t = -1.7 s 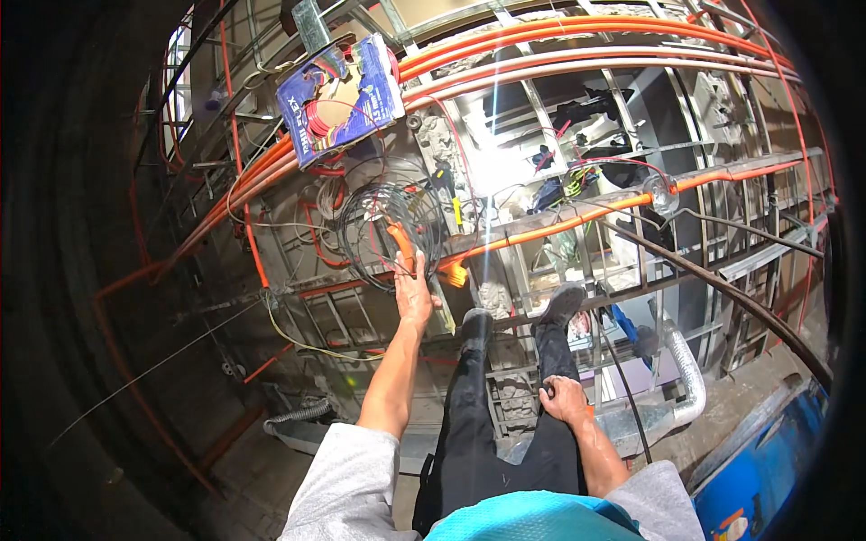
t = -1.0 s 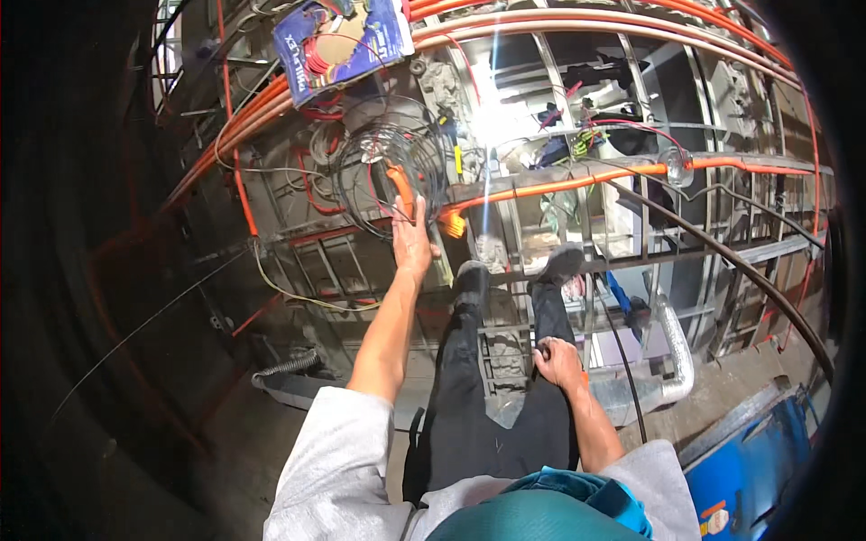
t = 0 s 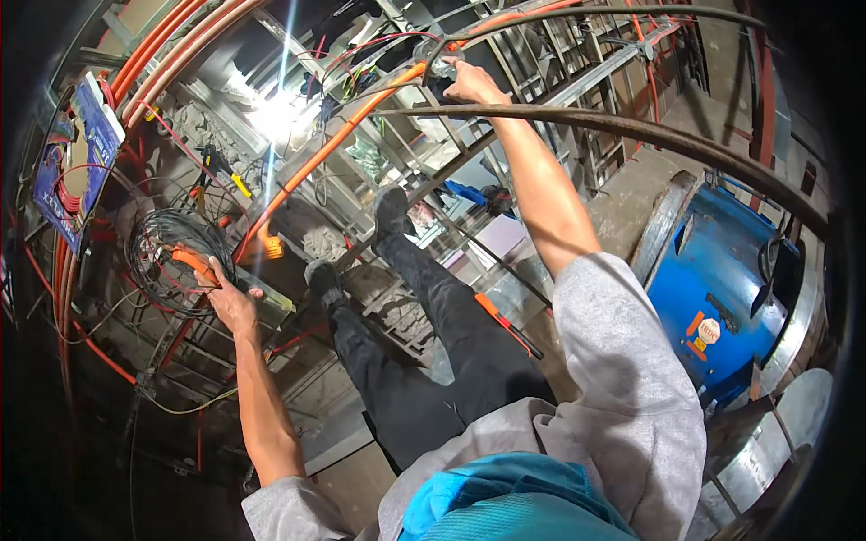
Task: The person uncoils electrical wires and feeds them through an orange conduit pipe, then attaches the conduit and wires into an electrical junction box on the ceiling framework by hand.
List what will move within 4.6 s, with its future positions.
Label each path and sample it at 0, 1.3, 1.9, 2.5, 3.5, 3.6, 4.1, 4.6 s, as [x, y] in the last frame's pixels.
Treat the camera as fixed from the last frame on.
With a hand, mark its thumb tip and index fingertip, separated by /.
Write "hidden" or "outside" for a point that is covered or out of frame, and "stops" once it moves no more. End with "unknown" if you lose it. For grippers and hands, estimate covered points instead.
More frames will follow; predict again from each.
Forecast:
coil of black wire: [179, 262] [201, 232] [190, 247] [187, 253] [183, 261] [180, 258] [181, 257] [189, 250]
left hand: [254, 290]/[210, 256] [264, 270]/[229, 242] [249, 291]/[214, 265] [246, 294]/[214, 267] [255, 290]/[213, 255] [254, 292]/[210, 259] [258, 296]/[213, 259] [253, 297]/[211, 266]
right hand: [447, 93]/[449, 58] [496, 112]/[493, 112] [426, 12]/[426, 9] outside [360, 201]/[363, 190] [341, 209]/[345, 195] [338, 200]/[341, 186] [325, 204]/[336, 195]

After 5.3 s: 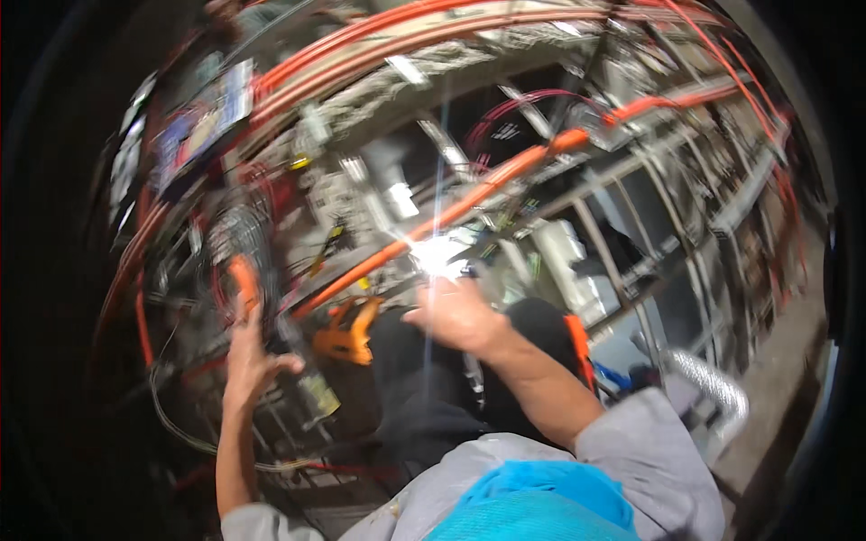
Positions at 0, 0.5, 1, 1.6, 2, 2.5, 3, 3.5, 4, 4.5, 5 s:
coil of black wire: [244, 264] [229, 283] [238, 274] [250, 280] stops
left hand: [296, 372]/[254, 299] [300, 375]/[255, 302] [295, 359]/[246, 301] [264, 340]/[230, 285] [389, 230]/[381, 166] [494, 175]/[462, 145] [461, 178]/[438, 143] [436, 190]/[415, 174] [436, 183]/[409, 172] [433, 171]/[416, 152] [429, 167]/[416, 155]
right hand: [408, 322]/[431, 308] [413, 318]/[434, 296] [405, 322]/[426, 305] [423, 307]/[431, 310] [412, 328]/[413, 315] [427, 324]/[432, 317] [440, 320]/[446, 311] [418, 320]/[437, 308] [432, 313]/[437, 306] stops

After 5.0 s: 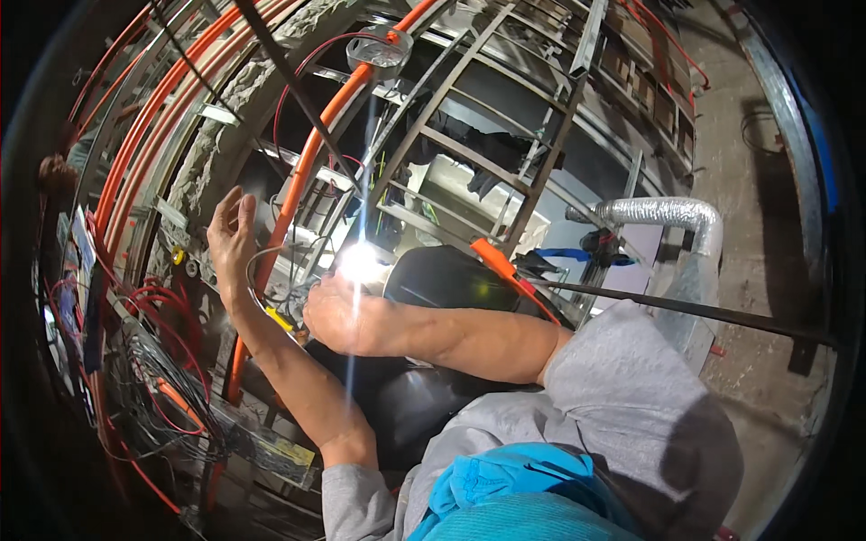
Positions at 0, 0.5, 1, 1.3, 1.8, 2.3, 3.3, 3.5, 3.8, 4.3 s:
left hand: [250, 195]/[240, 191] [245, 202]/[240, 201] [248, 200]/[243, 201] [251, 199]/[247, 201] [255, 197]/[251, 199] stops

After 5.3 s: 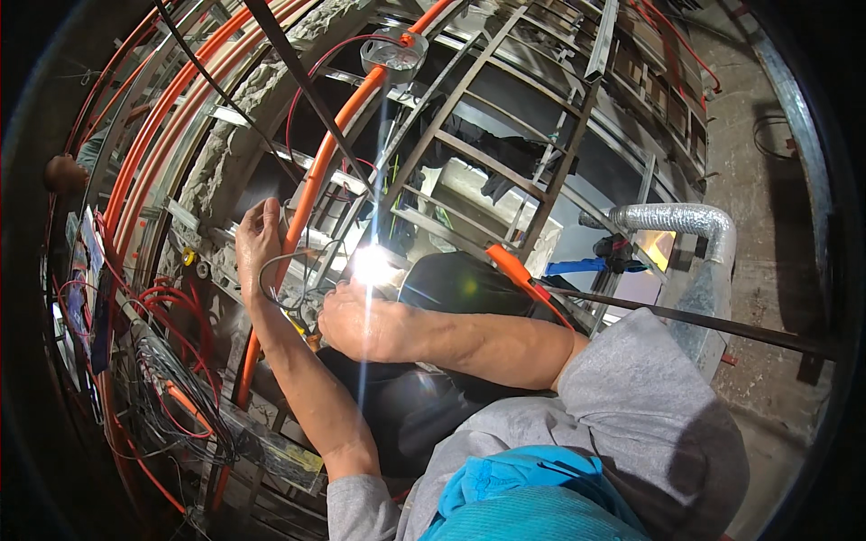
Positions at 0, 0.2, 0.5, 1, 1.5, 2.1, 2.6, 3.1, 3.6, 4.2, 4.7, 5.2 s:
right hand: [344, 335]/[348, 327] [344, 331]/[344, 324] [343, 329]/[342, 322] [344, 330]/[344, 324] [340, 329]/[343, 322] [333, 334]/[329, 327] [340, 340]/[335, 322] [344, 345]/[347, 336] [346, 336]/[345, 328] [344, 326]/[342, 319] [348, 333]/[350, 322] [341, 332]/[340, 318]

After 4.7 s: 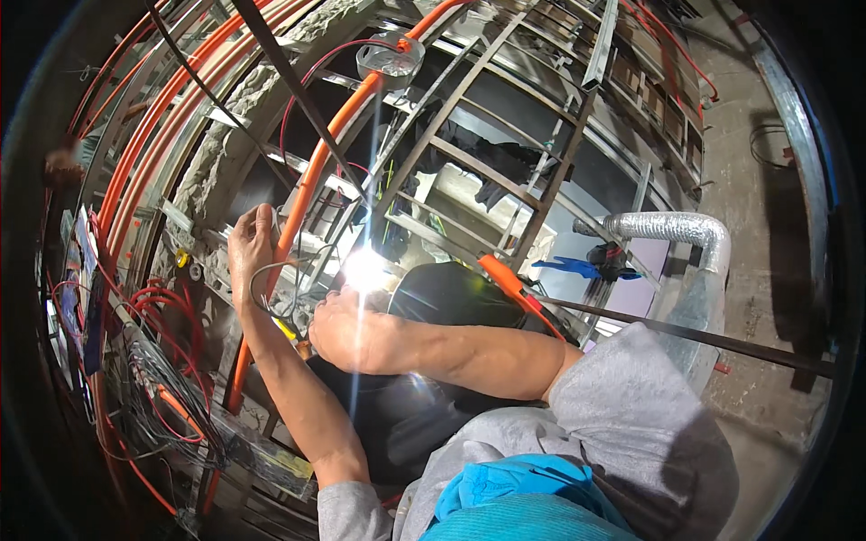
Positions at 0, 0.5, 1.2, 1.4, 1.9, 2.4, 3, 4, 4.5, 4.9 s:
right hand: [338, 342]/[340, 331] [331, 342]/[330, 327] [333, 326]/[336, 322] [337, 329]/[339, 323] [336, 335]/[323, 313] [436, 5]/outside [543, 122]/[548, 117] [455, 39]/[455, 46] [442, 190]/[462, 188] [413, 132]/[409, 130]

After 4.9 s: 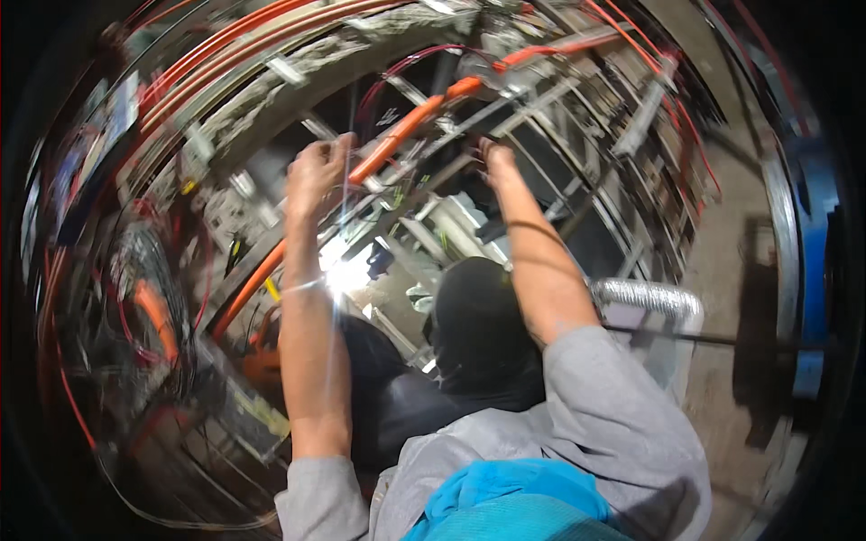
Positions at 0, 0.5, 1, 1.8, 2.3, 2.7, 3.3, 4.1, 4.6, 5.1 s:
left hand: [359, 131]/[346, 152] [379, 123]/[361, 148] [380, 121]/[363, 139] [370, 123]/[349, 141] [369, 124]/[347, 147] [364, 124]/[348, 146] [373, 127]/[353, 143] [374, 128]/[355, 149] [371, 126]/[356, 147] [369, 125]/[349, 143]
right hand: [485, 140]/[481, 137] [475, 198]/[476, 201] [472, 208]/[478, 213] [532, 91]/[526, 92] [532, 79]/[528, 86] [525, 78]/[518, 80] [534, 82]/[524, 87] stops

